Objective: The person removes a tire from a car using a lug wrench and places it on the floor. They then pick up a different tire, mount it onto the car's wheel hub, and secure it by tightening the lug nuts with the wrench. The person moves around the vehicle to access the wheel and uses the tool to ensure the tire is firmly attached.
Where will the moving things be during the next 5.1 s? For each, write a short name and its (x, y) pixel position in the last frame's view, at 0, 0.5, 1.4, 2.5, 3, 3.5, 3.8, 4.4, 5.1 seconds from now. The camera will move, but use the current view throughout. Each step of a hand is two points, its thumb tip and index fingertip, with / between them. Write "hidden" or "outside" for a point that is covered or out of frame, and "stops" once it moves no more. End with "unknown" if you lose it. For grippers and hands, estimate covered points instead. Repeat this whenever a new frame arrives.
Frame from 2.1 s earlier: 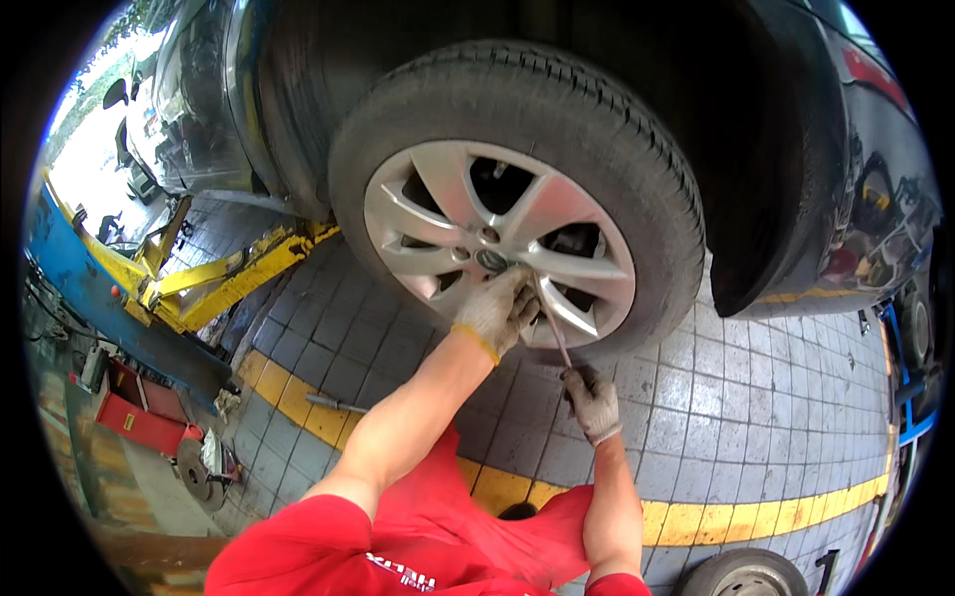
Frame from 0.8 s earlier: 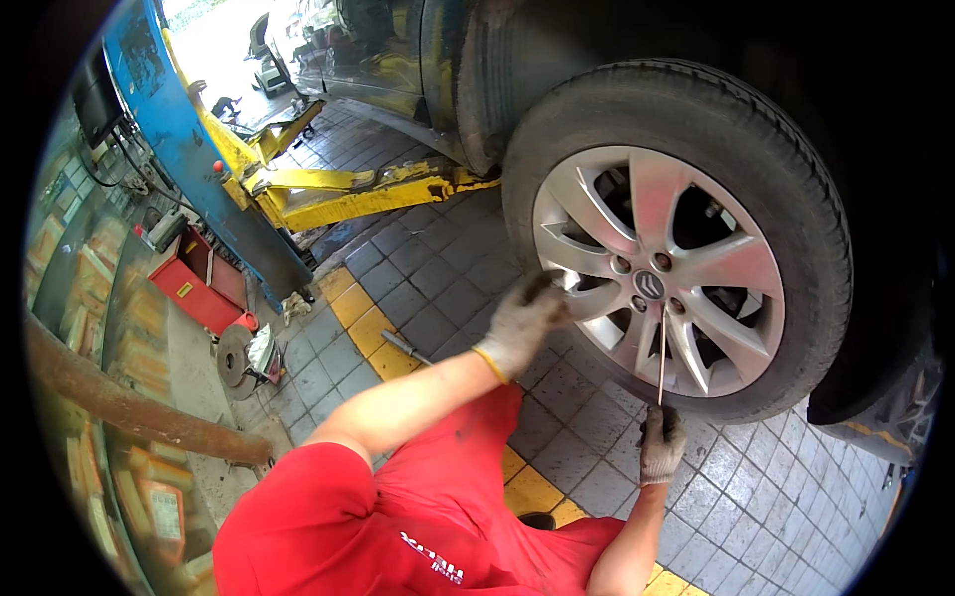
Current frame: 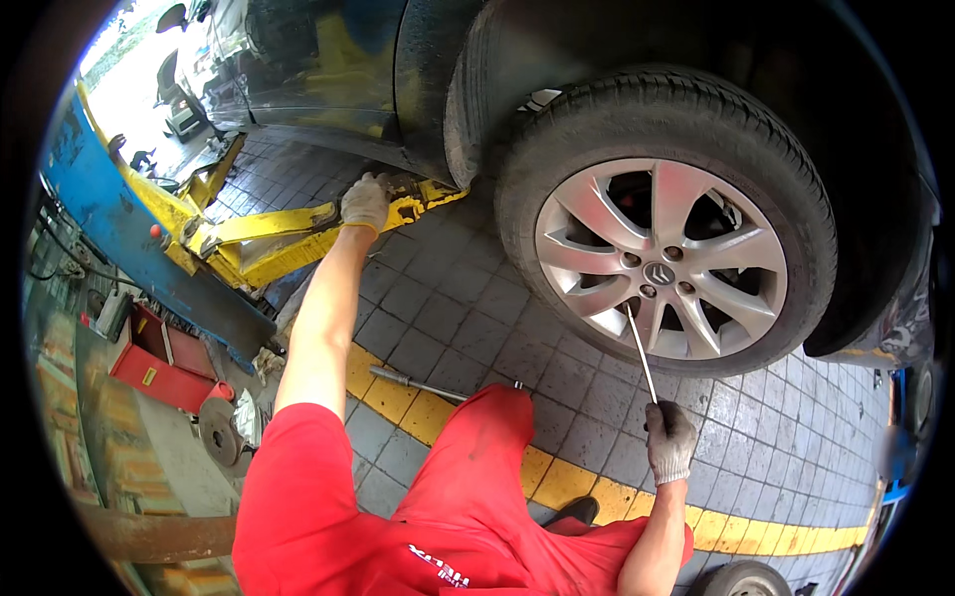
long screwdriver with green handle: (646, 372) (628, 371) (632, 367) (666, 366) (678, 361) (674, 365) (658, 381) (641, 388) (530, 347)
small chrome lug nut cap: (646, 291) (646, 291) (646, 291) (648, 292) (648, 293) (642, 288) (469, 248) hidden hidden
left hand: (389, 190)/(385, 178) (518, 258)/(524, 241) (629, 318)/(649, 287) (629, 300)/(646, 295) (629, 295)/(644, 295) (639, 285)/(646, 290) (476, 258)/(472, 246) (356, 196)/(355, 184) (466, 385)/(467, 361)
right hand: (654, 408)/(653, 408) (631, 407)/(625, 411) (625, 400)/(622, 397) (664, 397)/(669, 392) (681, 389)/(687, 382) (678, 392)/(678, 394) (666, 414)/(665, 415) (649, 420)/(653, 422) (469, 357)/(468, 343)

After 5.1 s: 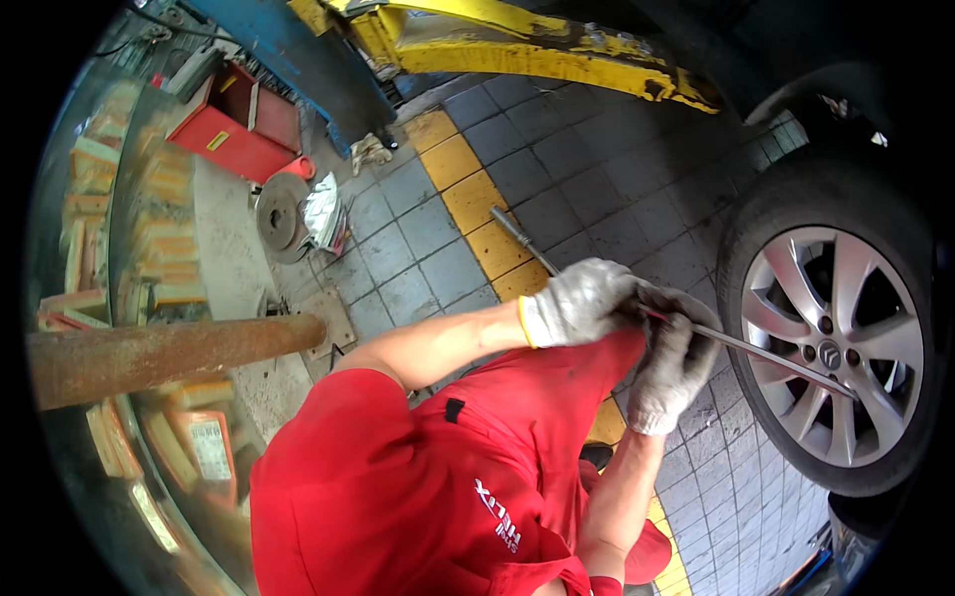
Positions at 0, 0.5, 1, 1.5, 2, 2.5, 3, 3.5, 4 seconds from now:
long screwdriver with green handle: (716, 335) (430, 299) (446, 311) stops
long chrome socket wrench: (543, 261) (543, 261) (556, 272) (543, 294) (700, 319) (800, 244) (841, 220) (814, 209) (847, 257)
left hand: (627, 321)/(641, 296) (396, 301)/(399, 297) (531, 252)/(543, 243) (517, 294)/(521, 287) (627, 273)/(637, 258) (767, 197)/(780, 191) (836, 201)/(853, 197) (777, 163)/(797, 133) (729, 107)/(737, 80)
right hand: (674, 318)/(678, 300) (712, 365)/(716, 356) (713, 466)/(717, 459) (679, 475)/(685, 466) (762, 381)/(748, 363) (840, 360)/(833, 353) (838, 362)/(832, 359) (844, 357)/(837, 352) (842, 363)/(829, 348)

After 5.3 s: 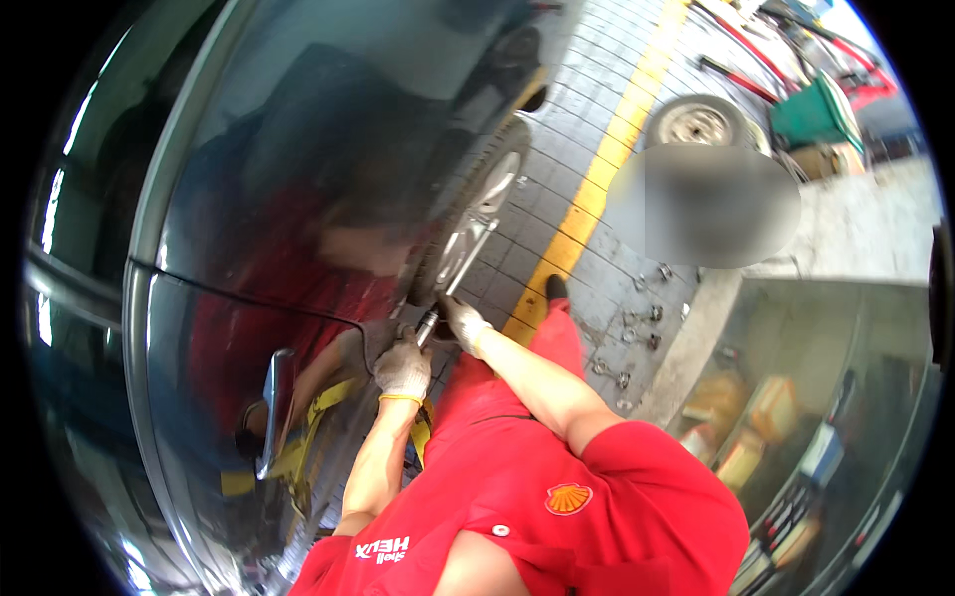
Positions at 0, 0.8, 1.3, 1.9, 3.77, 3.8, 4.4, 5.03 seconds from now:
long chrome socket wrench: (452, 286) (452, 295) (455, 295) (449, 297) (494, 227) (492, 230) (445, 227) (472, 279)
left hand: (425, 351)/(407, 339) (432, 350)/(417, 344) (437, 353)/(422, 336) (425, 355)/(409, 327) (505, 224)/(499, 228) (503, 230)/(496, 234) (489, 272)/(481, 274) (460, 320)/(454, 327)
right hand: (437, 290)/(431, 305) (444, 286)/(436, 301) (488, 218)/(497, 220) (471, 215)/(467, 221) (464, 228)/(465, 218) (465, 227)/(466, 218) (464, 226)/(465, 218) (490, 210)/(488, 220)

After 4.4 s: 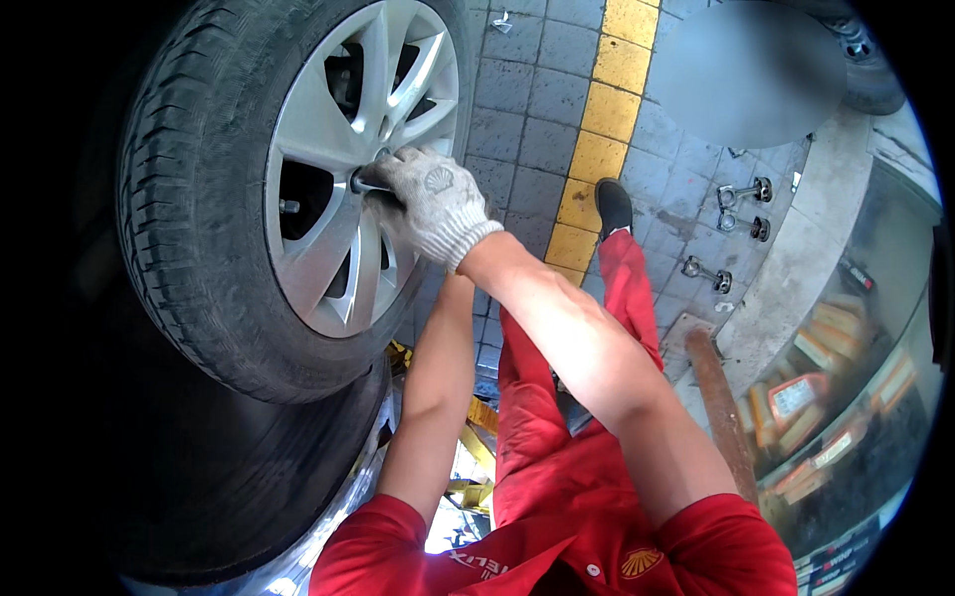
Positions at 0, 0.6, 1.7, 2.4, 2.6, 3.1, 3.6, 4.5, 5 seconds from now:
long chrome socket wrench: (373, 182) (448, 264) (428, 291) (435, 281) (432, 283) (441, 253) (451, 235) (457, 217) (466, 222)
left hand: (494, 199)/(485, 199) (459, 322)/(457, 324) (435, 364)/(413, 364) (433, 351)/(420, 357) (425, 345)/(411, 353) (431, 337)/(417, 316) (436, 326)/(424, 316) (447, 305)/(436, 291) (452, 308)/(444, 300)
right hand: (375, 202)/(375, 177) (420, 135)/(439, 140) (426, 126)/(435, 148) (436, 97)/(440, 114) (432, 99)/(433, 126) (410, 277)/(423, 282) (410, 283)/(420, 289) (420, 263)/(428, 271) (423, 274)/(429, 280)

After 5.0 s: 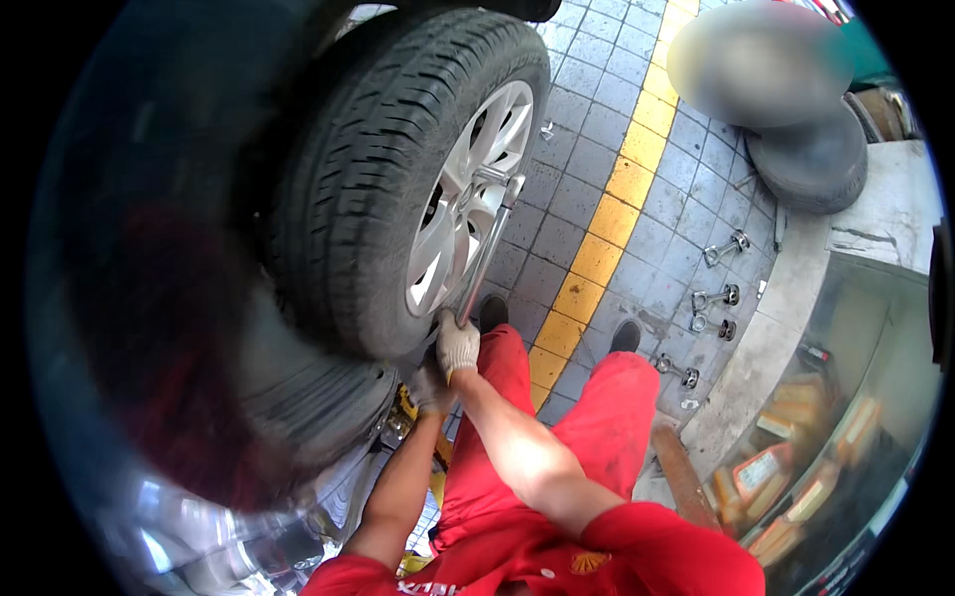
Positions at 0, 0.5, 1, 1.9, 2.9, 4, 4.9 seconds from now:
long chrome socket wrench: (477, 280) (460, 268) (470, 268) (473, 261) (441, 187) (460, 198) (442, 307)
left hand: (445, 361)/(438, 353) (452, 341)/(434, 343) (464, 319)/(454, 322) (484, 297)/(469, 299) (504, 253)/(489, 257) (496, 267)/(481, 267) (428, 413)/(410, 397)
right hand: (438, 311)/(437, 322) (445, 267)/(464, 268) (487, 147)/(484, 159) (465, 167)/(482, 165) (460, 186)/(472, 163) (472, 187)/(483, 182) (473, 185)/(471, 196)

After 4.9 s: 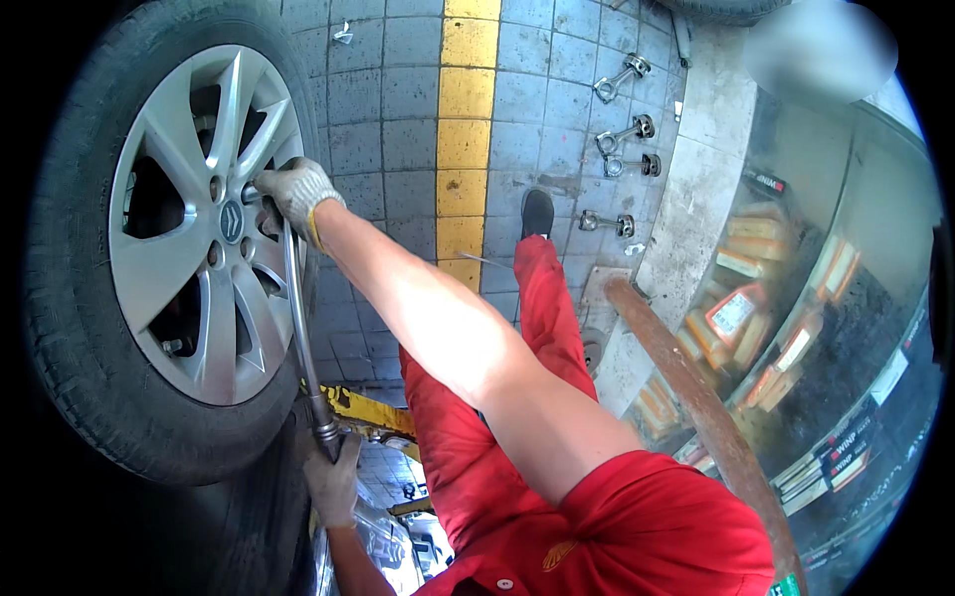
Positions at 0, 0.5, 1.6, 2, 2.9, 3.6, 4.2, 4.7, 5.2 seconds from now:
long chrome socket wrench: (301, 331) (325, 301) (337, 272) (334, 274) (335, 236) (333, 253) (321, 298) (275, 201) (343, 289)
left hand: (353, 432)/(332, 419) (350, 386)/(333, 391) (360, 350)/(354, 349) (355, 342)/(350, 344) (368, 248)/(357, 247) (360, 264)/(350, 268) (367, 367)/(356, 376) (365, 206)/(348, 211) (370, 336)/(359, 340)
right hand: (259, 179)/(270, 185) (287, 244)/(303, 258) (320, 316)/(330, 309) (317, 314)/(334, 295) (259, 178)/(276, 161) (259, 201)/(278, 175) (257, 188)/(278, 189) (260, 210)/(268, 187) (300, 226)/(309, 209)

